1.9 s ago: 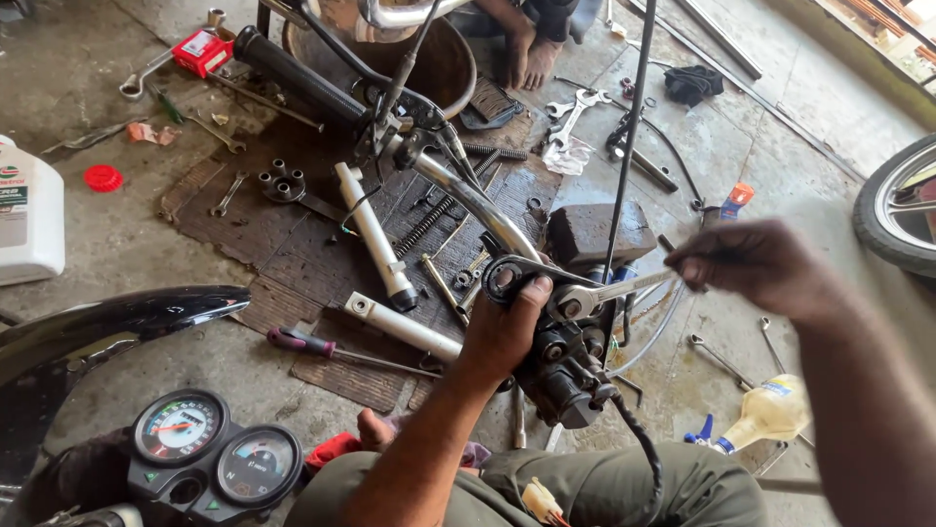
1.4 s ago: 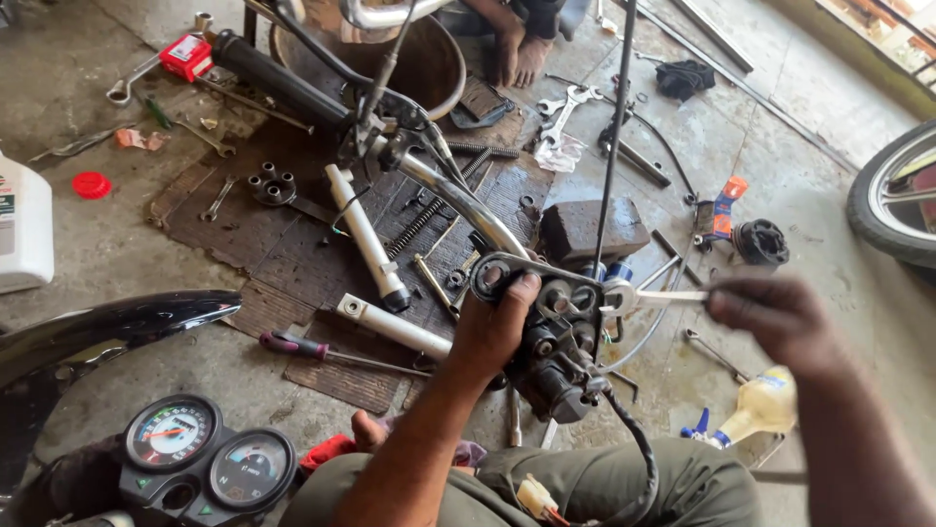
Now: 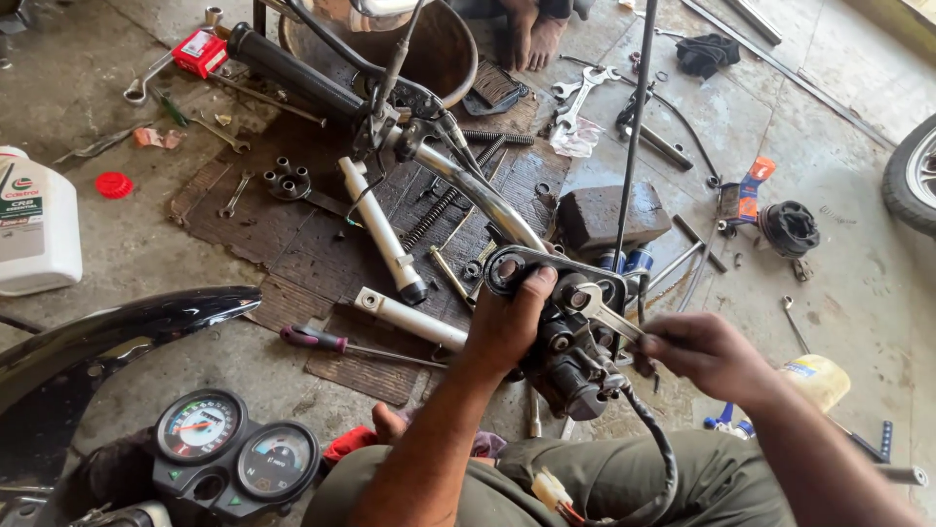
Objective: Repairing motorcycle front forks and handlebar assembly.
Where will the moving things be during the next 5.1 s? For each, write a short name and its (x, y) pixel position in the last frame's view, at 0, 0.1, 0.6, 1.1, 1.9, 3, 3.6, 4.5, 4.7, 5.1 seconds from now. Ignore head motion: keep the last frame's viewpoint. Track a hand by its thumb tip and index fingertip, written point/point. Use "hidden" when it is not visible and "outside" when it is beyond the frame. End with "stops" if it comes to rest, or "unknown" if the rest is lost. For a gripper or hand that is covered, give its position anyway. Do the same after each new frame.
silver open-end wrench: (623, 325) (637, 321) (633, 260) (627, 286) (626, 266) (613, 309) (621, 268) (611, 273) (605, 319) (621, 278)
left hand: (543, 275)/(552, 257) (543, 276)/(552, 259) (540, 272)/(551, 256) (538, 271)/(547, 256) (538, 271)/(547, 253) (535, 274)/(547, 256) (529, 275)/(539, 255) (523, 275)/(537, 256) (530, 275)/(542, 257) (531, 277)/(542, 258)
right hand: (654, 350)/(643, 349) (674, 344)/(657, 337) (669, 249)/(665, 232) (653, 288)/(653, 290) (648, 260)/(678, 253) (626, 319)/(628, 308) (638, 273)/(677, 255) (628, 284)/(669, 268) (619, 325)/(615, 325) (658, 277)/(710, 274)

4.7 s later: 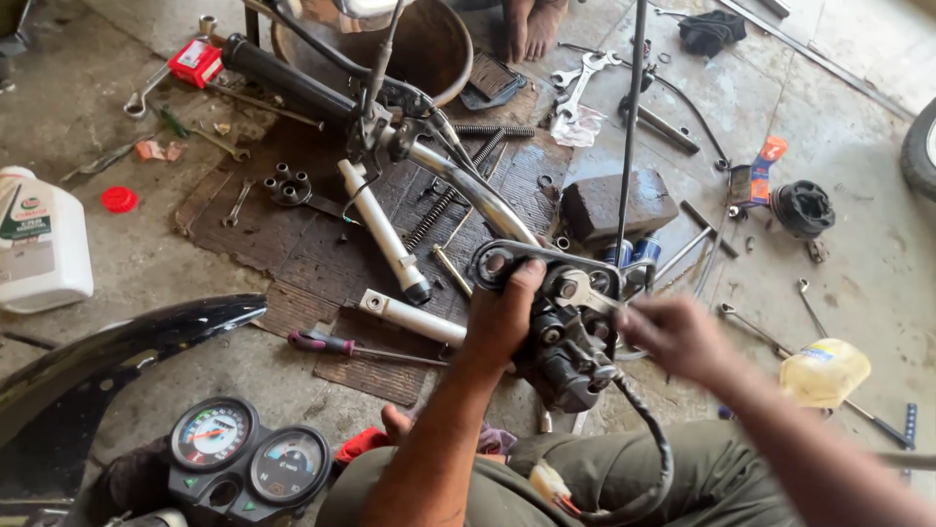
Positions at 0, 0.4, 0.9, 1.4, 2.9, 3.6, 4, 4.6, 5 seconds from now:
silver open-end wrench: (610, 307) (625, 265) (646, 298) (621, 278) (624, 268) (649, 272) (610, 307) (608, 272) (651, 273)
right hand: (625, 313)/(621, 313) (661, 262)/(714, 257) (659, 302)/(660, 314) (629, 286)/(652, 284) (663, 271)/(697, 267) (675, 283)/(721, 285) (629, 313)/(633, 315) (634, 282)/(662, 278) (674, 285)/(689, 288)

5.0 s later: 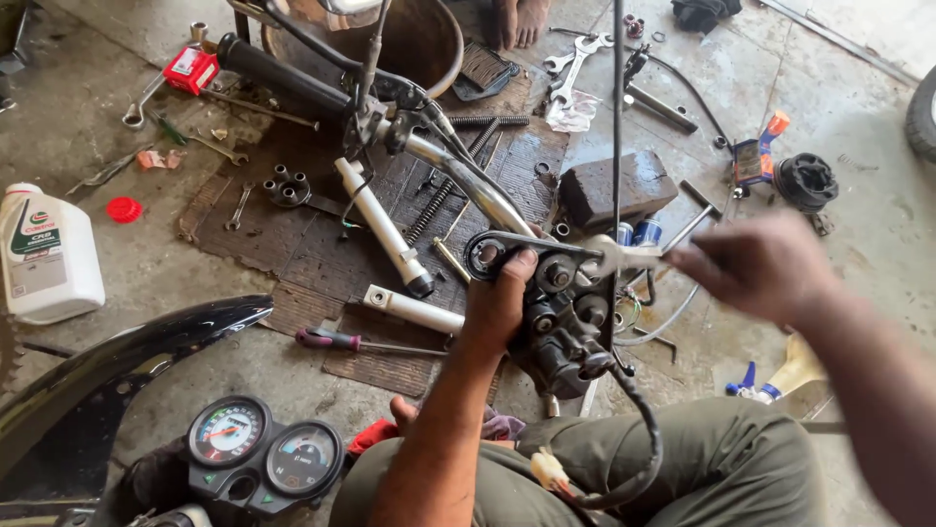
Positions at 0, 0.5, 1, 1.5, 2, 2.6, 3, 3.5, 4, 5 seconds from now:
silver open-end wrench: (646, 256) (602, 302) (603, 254) (638, 258) (600, 303) (605, 263) (614, 295) (610, 247) (609, 252) (606, 304)
right hand: (669, 267)/(686, 270) (622, 309)/(628, 316) (628, 249)/(658, 242) (666, 267)/(699, 275) (617, 316)/(620, 327) (621, 267)/(656, 257) (634, 302)/(639, 309) (628, 259)/(661, 231) (622, 268)/(656, 226) (621, 309)/(625, 324)

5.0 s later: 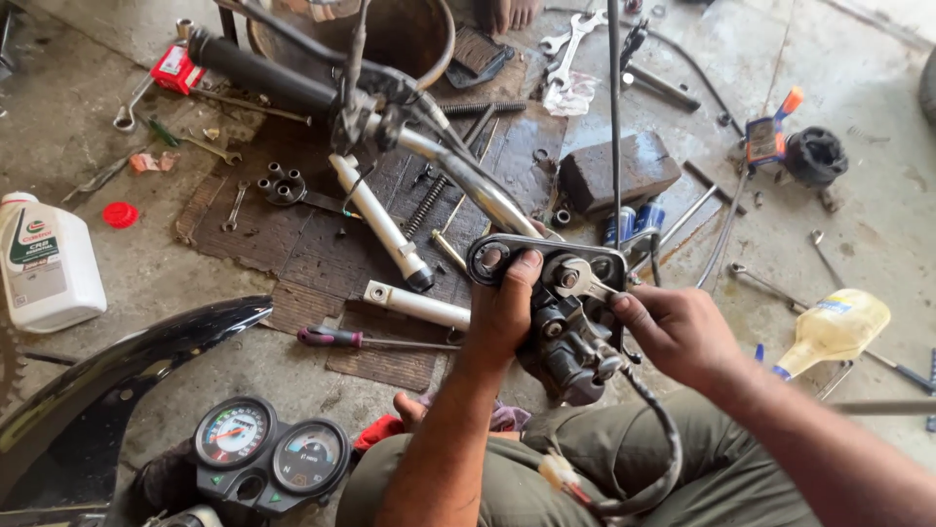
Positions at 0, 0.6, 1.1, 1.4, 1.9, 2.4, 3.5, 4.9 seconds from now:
silver open-end wrench: (608, 296) (636, 241) (606, 249) (612, 256) (614, 267) (617, 285) (613, 244) (640, 281)
motorcycle handlebar assembly with black top clamp: (537, 258) (532, 255) (530, 257) (536, 262) (535, 266) (536, 267) (537, 261) (554, 280)
left hand: (530, 259)/(542, 236) (525, 256)/(539, 234) (524, 257)/(538, 235) (532, 262)/(543, 238) (529, 265)/(543, 240) (529, 267)/(542, 239) (533, 261)/(547, 244) (546, 281)/(557, 245)
right hand: (624, 300)/(628, 315) (652, 252)/(707, 226) (620, 257)/(648, 226) (625, 264)/(668, 232) (619, 270)/(671, 262) (617, 296)/(658, 301) (624, 269)/(651, 215) (607, 311)/(672, 267)

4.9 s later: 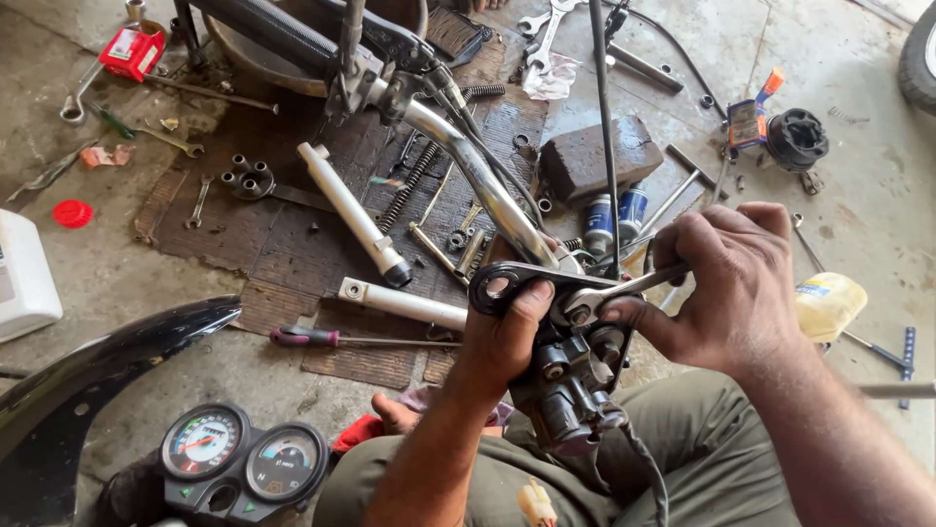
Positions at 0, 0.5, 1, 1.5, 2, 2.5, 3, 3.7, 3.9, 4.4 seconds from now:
silver open-end wrench: (638, 285) (641, 289) (645, 290) (697, 304) (636, 288) (694, 306) (608, 342) (609, 341) (671, 326) (608, 336)
motorcycle handlebar assembly with black top clamp: (547, 285) (550, 285) (554, 279) (526, 259) (517, 262) stops
left hand: (538, 288)/(549, 247) (542, 287)/(553, 250) (548, 282)/(561, 250) (515, 259)/(526, 231) (505, 261)/(517, 229) (500, 260)/(513, 225) stops
right hand: (604, 317)/(671, 270) (603, 317)/(668, 274) (608, 313)/(668, 283) (680, 316)/(722, 300) (629, 310)/(653, 283) (684, 315)/(718, 319) (614, 354)/(617, 367) (612, 347)/(621, 365) (657, 334)/(692, 348) (603, 346)/(610, 355)

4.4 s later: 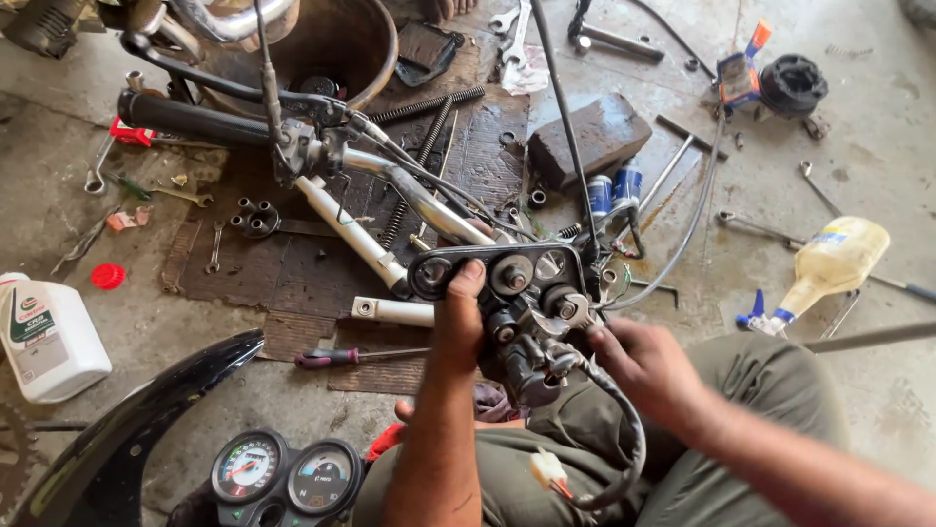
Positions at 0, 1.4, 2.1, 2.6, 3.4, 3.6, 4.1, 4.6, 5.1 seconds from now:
silver open-end wrench: (597, 328) (597, 333) (618, 334) (596, 323) (622, 331) (625, 305) (601, 307) (627, 307) (619, 302)
right hand: (591, 339)/(603, 346) (604, 340)/(616, 356) (614, 338)/(627, 355) (595, 322)/(614, 330) (618, 339)/(629, 358) (620, 310)/(659, 310) (594, 320)/(621, 317) (623, 317)/(661, 314) (612, 315)/(670, 303)

